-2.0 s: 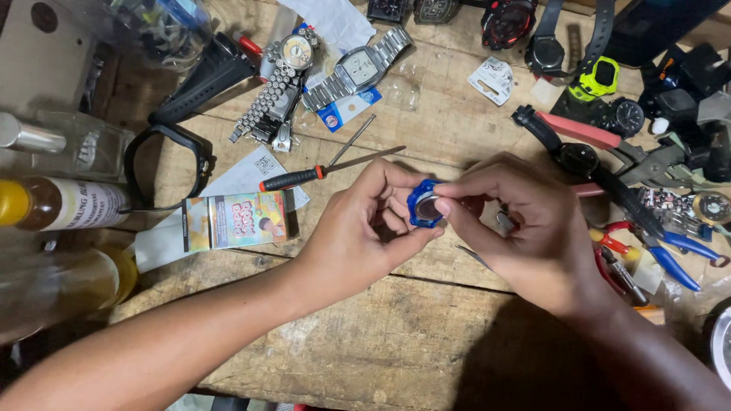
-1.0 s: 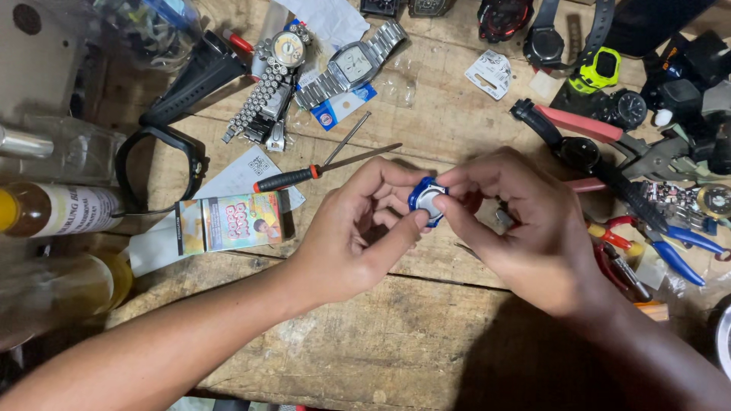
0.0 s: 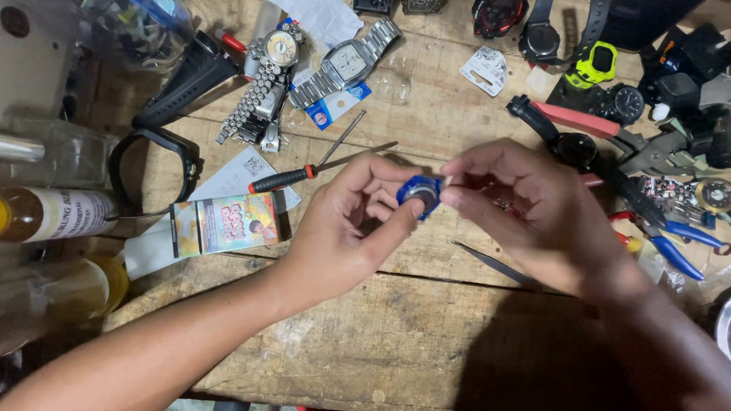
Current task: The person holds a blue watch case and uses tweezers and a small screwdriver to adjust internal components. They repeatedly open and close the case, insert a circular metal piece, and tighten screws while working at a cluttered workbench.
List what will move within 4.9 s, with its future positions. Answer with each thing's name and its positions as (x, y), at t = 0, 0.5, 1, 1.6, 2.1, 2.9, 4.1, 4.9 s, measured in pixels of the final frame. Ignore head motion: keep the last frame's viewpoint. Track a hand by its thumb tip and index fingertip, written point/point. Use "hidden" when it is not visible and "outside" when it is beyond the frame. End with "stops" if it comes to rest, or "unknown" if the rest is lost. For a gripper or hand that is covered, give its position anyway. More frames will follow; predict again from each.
blue watch case with metal back: (419, 196) (402, 176) (403, 177) (402, 180) (402, 182) (404, 184) (405, 192) (405, 192)
red precision screwdriver: (505, 204) (505, 204) (525, 215) (533, 153) (504, 157) (513, 159) (500, 160) (503, 160)
left hand: (424, 210)/(419, 188) (405, 182)/(404, 161) (403, 185)/(395, 166) (404, 187)/(395, 172) (406, 188)/(399, 171) (408, 189)/(401, 173) stops
right hand: (453, 197)/(454, 176) (531, 238)/(545, 250) (534, 240)/(549, 215) (526, 172)/(524, 150) (492, 169)/(482, 170) (501, 172)/(491, 169) stops

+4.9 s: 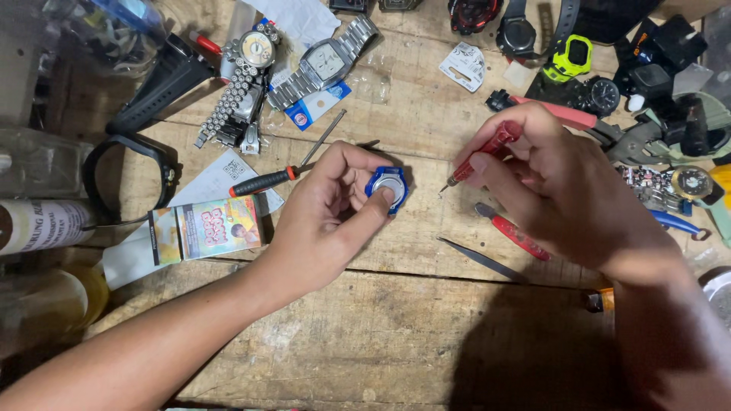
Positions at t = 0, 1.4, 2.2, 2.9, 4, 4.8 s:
blue watch case with metal back: (387, 190) (388, 189) (390, 188) (396, 193) (400, 217) (402, 225)
red precision screwdriver: (482, 154) (485, 155) (539, 199) (534, 207) stops
dark metal tweezers: (485, 260) (485, 260) (485, 260) (486, 256) (479, 220) (479, 217)
left hand: (391, 191)/(387, 174) (393, 191)/(388, 174) (393, 191)/(392, 174) (398, 201)/(392, 182) (409, 218)/(401, 200) (411, 228)/(423, 194)
right hand: (480, 164)/(470, 162) (480, 171)/(472, 155) (532, 218)/(534, 193) (474, 261)/(487, 255) (476, 222)/(470, 205) (474, 218)/(470, 203)

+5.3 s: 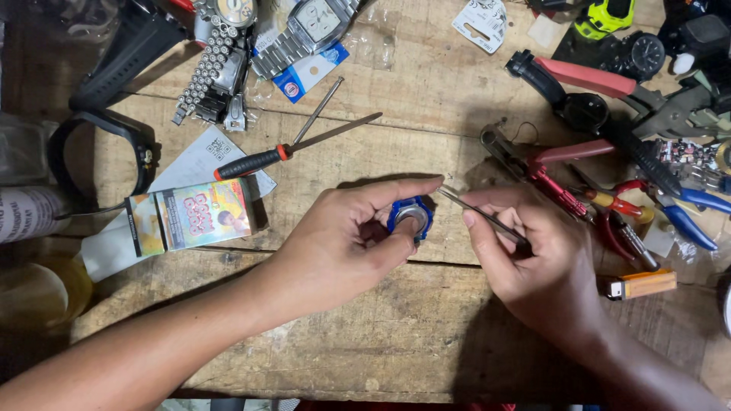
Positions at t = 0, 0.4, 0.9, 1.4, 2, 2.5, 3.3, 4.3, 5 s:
red precision screwdriver: (556, 190) (556, 190) (556, 190) (556, 190) (556, 190) (556, 190) (556, 190) (570, 205) (498, 209)
dark metal tweezers: (483, 216) (484, 224) (473, 226) (471, 226) (470, 225) (487, 225) (487, 235) stops
left hand: (419, 224)/(447, 190) (416, 222)/(443, 195) (416, 226)/(442, 194) (419, 224)/(442, 192) (424, 215)/(447, 201) (418, 211)/(444, 213) (418, 203)/(442, 194) (418, 215)/(441, 194) (419, 214)/(437, 212)
right hand: (474, 215)/(473, 204) (474, 220)/(473, 210) (462, 226)/(453, 213) (459, 226)/(450, 210) (459, 226)/(450, 213) (482, 227)/(473, 212) (563, 190)/(567, 171) (586, 195)/(556, 190) (493, 206)/(511, 198)

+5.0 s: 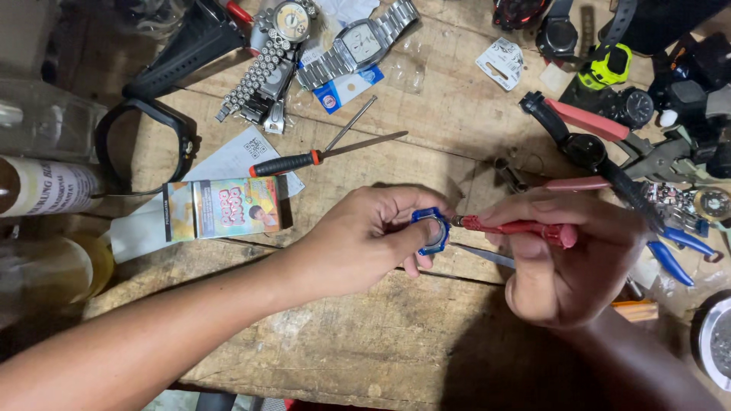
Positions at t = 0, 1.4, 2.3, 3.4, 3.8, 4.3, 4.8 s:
red precision screwdriver: (514, 228) (507, 232) (500, 254) (493, 260) (488, 260) (499, 255) (493, 261)
left hand: (441, 227)/(455, 228) (441, 229)/(451, 237) (446, 241)/(462, 225) (444, 246)/(457, 206) stops
right hand: (517, 223)/(531, 217) (507, 230)/(522, 221) (497, 272)/(484, 243) (478, 272)/(486, 232) (501, 274)/(486, 243) (481, 268)/(493, 236) (489, 272)/(480, 252)

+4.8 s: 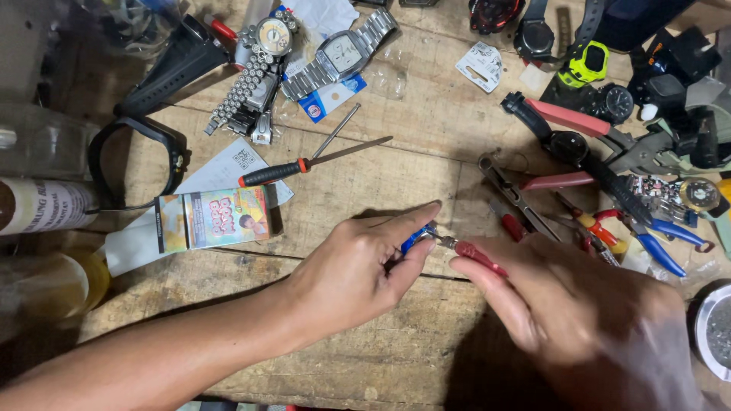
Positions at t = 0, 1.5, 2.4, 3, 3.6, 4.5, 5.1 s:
blue watch case with metal back: (418, 236) (419, 238) (391, 178) (388, 170) (398, 179) (414, 202) (416, 202)
red precision screwdriver: (480, 258) (477, 258) (501, 186) (477, 201) (498, 188) (481, 211) (488, 198)
left hand: (430, 249)/(438, 204) (432, 249)/(439, 205) (399, 179)/(388, 164) (389, 171)/(390, 148) (392, 175)/(386, 161) (423, 212)/(409, 194) (424, 215)/(412, 202)
right hand: (475, 268)/(464, 249) (463, 271)/(475, 216) (487, 204)/(510, 211) (457, 205)/(478, 214) (459, 204)/(467, 194) (445, 209)/(442, 193) (443, 204)/(446, 187)

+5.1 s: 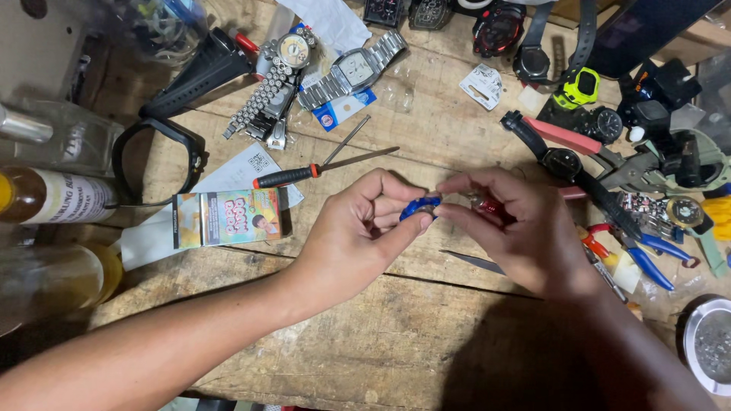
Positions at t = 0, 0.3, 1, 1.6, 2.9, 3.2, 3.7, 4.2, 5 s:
blue watch case with metal back: (420, 208) (420, 213) (417, 207) (406, 195) (405, 195) (392, 182) (391, 180) (392, 178) (417, 205)
red precision screwdriver: (488, 207) (485, 197) (486, 190) (493, 221) (491, 223) (504, 222) (472, 229) (460, 233) (481, 208)
left hand: (427, 220)/(417, 208) (429, 224)/(418, 214) (425, 212)/(414, 198) (415, 199)/(414, 167) (417, 200)/(429, 181) (404, 184)/(413, 165) (399, 183)/(408, 159) (397, 180)/(407, 153) (421, 209)/(432, 174)
right hand: (445, 211)/(448, 195) (442, 215)/(441, 203) (441, 211)/(441, 195) (477, 238)/(483, 205) (476, 235)/(483, 205) (504, 240)/(510, 207) (453, 236)/(458, 220) (452, 241)/(449, 227) (445, 201)/(442, 195)

